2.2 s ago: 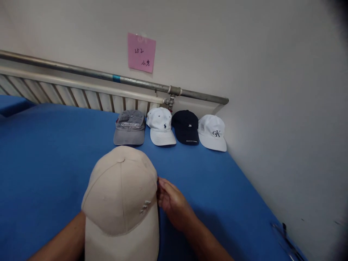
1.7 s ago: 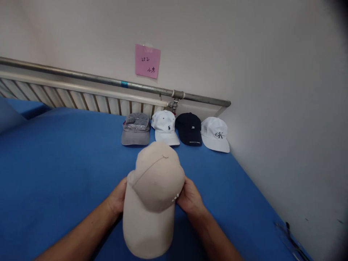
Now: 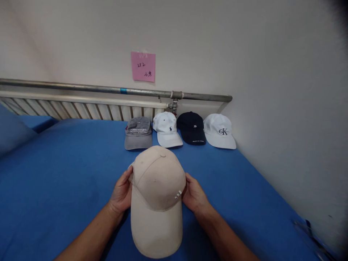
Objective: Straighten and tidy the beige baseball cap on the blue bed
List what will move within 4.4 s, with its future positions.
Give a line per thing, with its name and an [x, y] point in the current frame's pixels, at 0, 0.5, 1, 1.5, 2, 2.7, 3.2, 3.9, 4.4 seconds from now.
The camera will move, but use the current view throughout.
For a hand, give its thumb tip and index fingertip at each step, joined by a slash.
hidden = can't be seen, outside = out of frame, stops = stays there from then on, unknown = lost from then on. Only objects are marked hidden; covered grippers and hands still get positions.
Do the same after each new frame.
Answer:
beige baseball cap: [157, 199] [158, 200] [159, 199] [161, 196] [161, 196] [165, 193] stops
left hand: [135, 169]/[143, 166] [134, 169]/[141, 166] [137, 167]/[142, 166] [139, 171]/[143, 169] [146, 174]/[149, 170] [147, 178]/[148, 172] [150, 176]/[150, 172] [151, 180]/[151, 172] [152, 179]/[152, 172]
right hand: [179, 171]/[177, 170] [184, 165]/[177, 165] [185, 166]/[179, 164] [185, 165]/[181, 164] [182, 167]/[181, 165] [183, 168]/[182, 166] stops

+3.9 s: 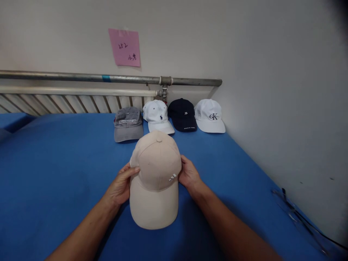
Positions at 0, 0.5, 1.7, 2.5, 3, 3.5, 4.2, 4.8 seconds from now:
beige baseball cap: [155, 179] [155, 180] [155, 179] [164, 169] [164, 167] [162, 171] [153, 200] [153, 204]
left hand: [142, 169]/[141, 161] [142, 168]/[142, 161] [135, 163]/[136, 163] [145, 168]/[146, 169] [146, 176]/[146, 169] [143, 184]/[143, 177] [126, 231]/[125, 212] [134, 256]/[132, 228]
right hand: [174, 154]/[172, 152] [176, 153]/[174, 152] [177, 152]/[174, 151] [188, 148]/[188, 149] [187, 147]/[187, 148] [186, 149]/[185, 148] [185, 172]/[185, 169] [179, 254]/[170, 230]

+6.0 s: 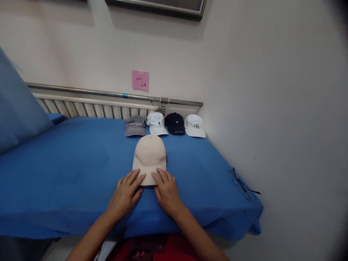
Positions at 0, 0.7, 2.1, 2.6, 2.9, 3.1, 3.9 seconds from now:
left hand: [138, 187]/[144, 174] [139, 185]/[146, 175] [133, 181]/[134, 174] [132, 181]/[134, 176] [132, 181]/[134, 176] [132, 181]/[135, 176] [130, 179]/[130, 173]

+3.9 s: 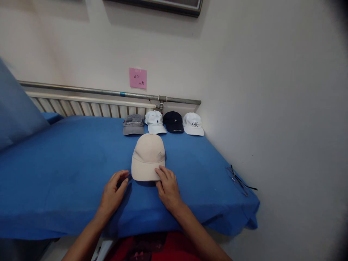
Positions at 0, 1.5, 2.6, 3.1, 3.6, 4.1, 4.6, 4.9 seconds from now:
beige baseball cap: [148, 158] [146, 159] [143, 162] [142, 163] stops
left hand: [128, 178]/[128, 172] [130, 177]/[130, 172] [131, 175]/[130, 168] [130, 174]/[129, 167] stops
right hand: [160, 180]/[155, 169] [161, 171]/[163, 164] [159, 174]/[159, 167] [159, 174]/[158, 169] stops

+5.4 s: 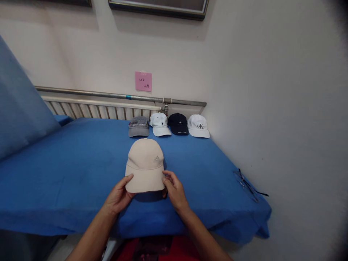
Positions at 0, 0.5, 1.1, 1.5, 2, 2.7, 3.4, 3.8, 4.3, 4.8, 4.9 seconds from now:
beige baseball cap: [145, 166] [145, 166] [145, 169] [142, 172] [140, 178] [144, 185] [147, 190] [144, 189] [135, 176] [143, 171] [143, 170]
left hand: [134, 175]/[137, 166] [135, 176]/[138, 170] [135, 178]/[135, 168] [131, 180]/[131, 168] [131, 177]/[133, 171] [133, 179]/[138, 175] [135, 178]/[136, 174] [131, 177]/[133, 172] [117, 171]/[124, 164] [126, 173]/[129, 168] [127, 173]/[131, 168]
right hand: [163, 177]/[162, 173] [163, 177]/[163, 172] [163, 178]/[163, 173] [163, 179]/[161, 174] [161, 180]/[159, 176] [168, 173]/[167, 169] [173, 175]/[175, 168] [171, 174]/[173, 168] [159, 184]/[157, 176] [163, 184]/[163, 179] [163, 183]/[164, 178]

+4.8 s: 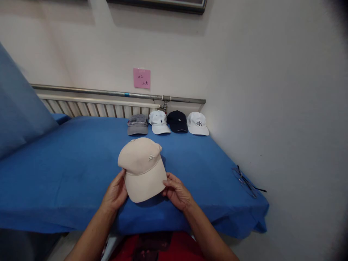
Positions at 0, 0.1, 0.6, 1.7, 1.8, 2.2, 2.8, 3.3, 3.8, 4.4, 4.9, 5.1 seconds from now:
beige baseball cap: [142, 169] [142, 168] [152, 156] [150, 156] [150, 156] [150, 156] [150, 157] [151, 157] [151, 157] [140, 167] stops
left hand: [125, 171]/[128, 166] [126, 171]/[130, 166] [132, 173]/[135, 167] [135, 175]/[134, 167] [135, 176]/[134, 166] [136, 175]/[134, 173] [137, 175]/[134, 173] [140, 176]/[135, 164] [140, 176]/[134, 164] [130, 171]/[129, 164] [133, 173]/[131, 165] [134, 174]/[133, 165]
right hand: [162, 181]/[162, 176] [162, 180]/[163, 175] [165, 173]/[166, 169] [164, 173]/[166, 169] [163, 173]/[166, 169] [163, 174]/[166, 169] [163, 175]/[165, 168] [164, 175]/[167, 166] [164, 176]/[167, 166] [162, 180]/[161, 170] stops

